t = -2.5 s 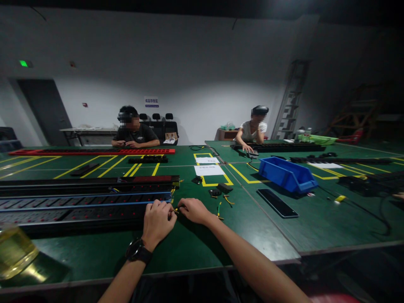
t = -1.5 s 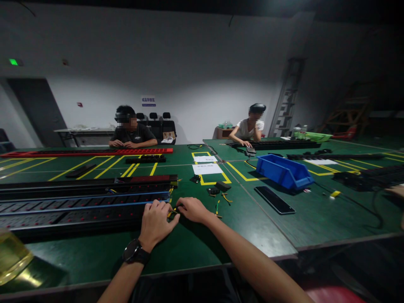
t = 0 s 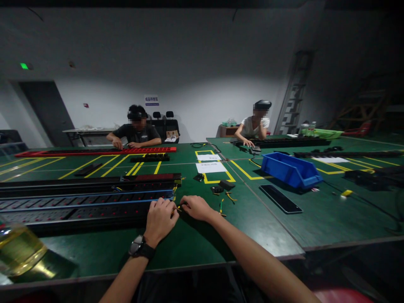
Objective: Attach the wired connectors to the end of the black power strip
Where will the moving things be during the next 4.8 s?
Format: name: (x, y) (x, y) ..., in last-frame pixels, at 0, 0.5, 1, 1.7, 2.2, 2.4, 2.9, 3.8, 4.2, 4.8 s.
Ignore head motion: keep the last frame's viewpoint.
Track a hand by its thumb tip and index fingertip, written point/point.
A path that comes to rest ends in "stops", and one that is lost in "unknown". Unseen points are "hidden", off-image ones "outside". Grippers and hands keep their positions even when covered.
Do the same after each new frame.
black plastic connector with wires: (217, 189) (217, 189) (217, 189) (217, 189) (217, 189) (217, 189) (217, 189) (217, 189) (217, 190) (200, 188)
right hand: (184, 206)/(181, 205) (184, 206)/(181, 205) (184, 206)/(181, 205) (184, 206)/(181, 205) (185, 206)/(181, 205) (185, 206)/(181, 205) (190, 196)/(188, 195) (220, 187)/(219, 188) (219, 185)/(220, 189) (205, 190)/(204, 187)

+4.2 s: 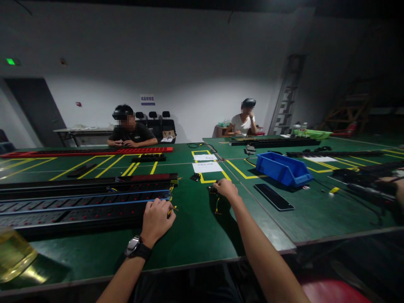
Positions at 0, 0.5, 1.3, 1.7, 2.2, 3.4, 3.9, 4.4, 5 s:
black plastic connector with wires: (213, 189) (196, 188) (175, 214) (175, 212) (175, 211) (176, 210) (178, 208) (174, 215) (174, 214)
short yellow-green wire: (217, 206) (217, 206) (217, 206) (217, 206) (217, 206) (217, 206) (217, 206) (217, 206) (206, 210)
left hand: (171, 210)/(171, 212) (171, 212)/(171, 212) (180, 220)/(172, 214) (175, 215)/(171, 212) (173, 213)/(172, 212) (172, 211)/(170, 212) (172, 211)/(171, 212) (174, 216)/(171, 213) (170, 209)/(170, 205)
right hand: (215, 184)/(216, 188) (201, 190)/(200, 187) (183, 215)/(182, 210) (180, 216)/(180, 207) (178, 213)/(180, 207) (177, 210)/(180, 208) (179, 210)/(179, 207) (216, 200)/(212, 204) (212, 205)/(212, 208)

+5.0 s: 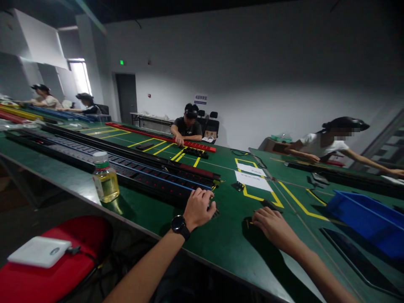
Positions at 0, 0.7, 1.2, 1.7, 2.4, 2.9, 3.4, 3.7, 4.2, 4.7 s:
short yellow-green wire: (251, 222) (216, 193) (213, 193) (217, 186) stops
black plastic connector: hidden hidden hidden hidden hidden hidden (271, 201) (269, 200) (266, 199) (261, 202)
left hand: (213, 203)/(213, 199) (213, 199)/(215, 195) (210, 192)/(209, 194) (213, 186)/(211, 187) stops
right hand: (255, 220)/(253, 223) (220, 193)/(218, 196) (244, 183)/(237, 185) (237, 189)/(235, 196) (232, 190)/(232, 199) (231, 190)/(230, 199) (238, 186)/(236, 195) (260, 193)/(260, 190) (264, 201)/(266, 201) (269, 200)/(267, 195)

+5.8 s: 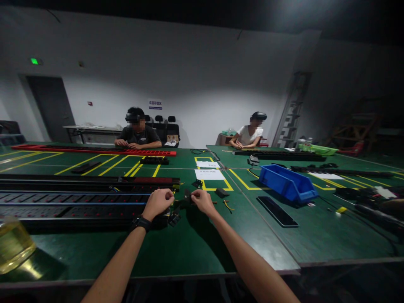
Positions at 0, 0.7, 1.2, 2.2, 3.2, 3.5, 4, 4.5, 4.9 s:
black plastic connector: (188, 198) (178, 206) (177, 204) (173, 205) stops
left hand: (173, 197)/(174, 199) (172, 198)/(174, 199) (170, 197)/(174, 199) (169, 197)/(173, 199) (173, 189)/(173, 189) (170, 189)/(170, 189) (170, 190)/(171, 189) stops
right hand: (193, 197)/(190, 196) (180, 205)/(181, 202) (181, 199)/(175, 196) (214, 199)/(211, 195) (188, 192)/(189, 191) (188, 195)/(189, 196) stops

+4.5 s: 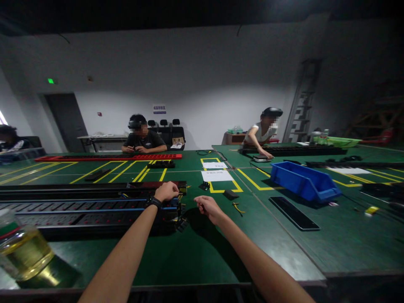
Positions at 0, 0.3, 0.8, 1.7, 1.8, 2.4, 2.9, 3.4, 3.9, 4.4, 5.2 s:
black rectangular end cap: (230, 194) (230, 194) (230, 194) (230, 194) (230, 194) (230, 194) (230, 194) (227, 194) (223, 193) (210, 195) (204, 201)
left hand: (177, 194)/(179, 194) (180, 194)/(180, 194) (184, 192)/(183, 194) (185, 191)/(182, 194) (186, 191)/(184, 192) (184, 193)/(182, 194) stops
right hand: (194, 200)/(195, 201) (194, 201)/(195, 201) (195, 201)/(194, 201) (195, 202)/(194, 202) (195, 201)/(194, 202) (193, 201)/(194, 202) (193, 201)/(193, 201) (222, 190)/(224, 188) (225, 196)/(225, 192) (209, 197)/(209, 191) (207, 198)/(206, 194)

